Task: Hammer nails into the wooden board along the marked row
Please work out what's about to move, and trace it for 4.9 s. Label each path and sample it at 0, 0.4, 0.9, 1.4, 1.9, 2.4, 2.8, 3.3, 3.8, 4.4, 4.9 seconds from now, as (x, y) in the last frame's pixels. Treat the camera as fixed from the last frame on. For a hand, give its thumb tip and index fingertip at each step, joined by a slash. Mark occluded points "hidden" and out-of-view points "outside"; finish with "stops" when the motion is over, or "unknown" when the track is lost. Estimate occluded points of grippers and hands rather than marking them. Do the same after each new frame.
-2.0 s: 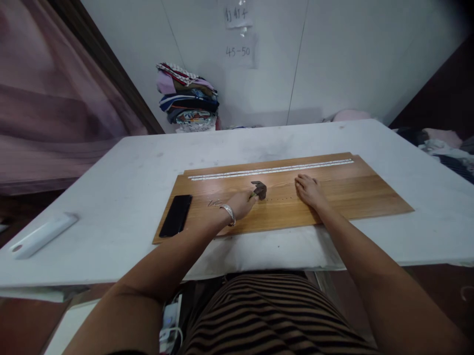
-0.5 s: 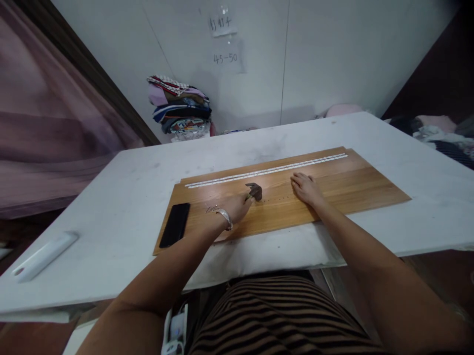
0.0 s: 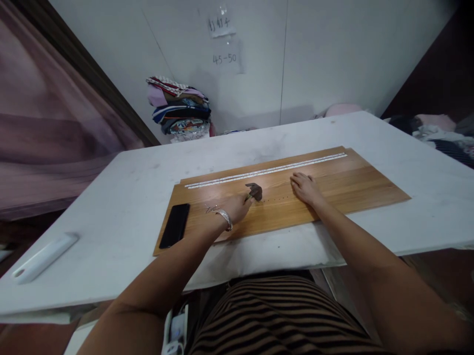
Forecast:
claw hammer with yellow and black handle: (251, 194) (250, 193) (250, 193) (250, 193) (249, 193) (244, 177) (263, 186) (281, 187) (277, 192) stops
left hand: (252, 198)/(250, 206) (251, 197)/(248, 206) (251, 197)/(248, 206) (251, 198)/(248, 207) (252, 197)/(248, 206) (251, 176)/(249, 184) (263, 152)/(265, 164) (238, 192)/(241, 196) stops
right hand: (292, 182)/(288, 181) (293, 182)/(288, 181) (292, 182)/(288, 183) (292, 182)/(288, 182) (292, 182)/(287, 182) (292, 181)/(287, 179) (257, 188)/(257, 175) (273, 193)/(281, 191) (279, 198)/(283, 201) stops

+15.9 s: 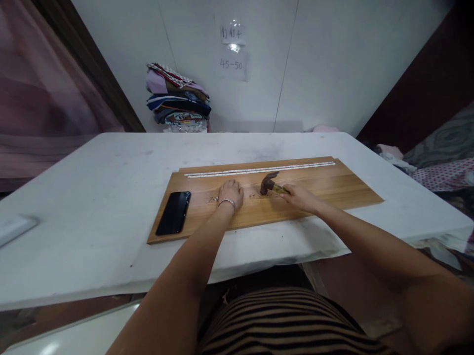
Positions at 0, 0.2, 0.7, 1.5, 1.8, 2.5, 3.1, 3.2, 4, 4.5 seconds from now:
claw hammer with yellow and black handle: (278, 188) (278, 188) (278, 188) (280, 185) (274, 179) (241, 184) (246, 192) stops
left hand: (240, 188)/(240, 190) (240, 188)/(240, 190) (240, 188)/(239, 189) (241, 186)/(243, 187) (260, 169)/(262, 172) (248, 183)/(244, 191) (252, 194)/(251, 196) stops
right hand: (280, 194)/(282, 198) (280, 195)/(281, 198) (281, 195)/(282, 198) (279, 193)/(284, 196) (267, 183)/(266, 180) (302, 171)/(300, 172) (304, 176)/(306, 177) stops

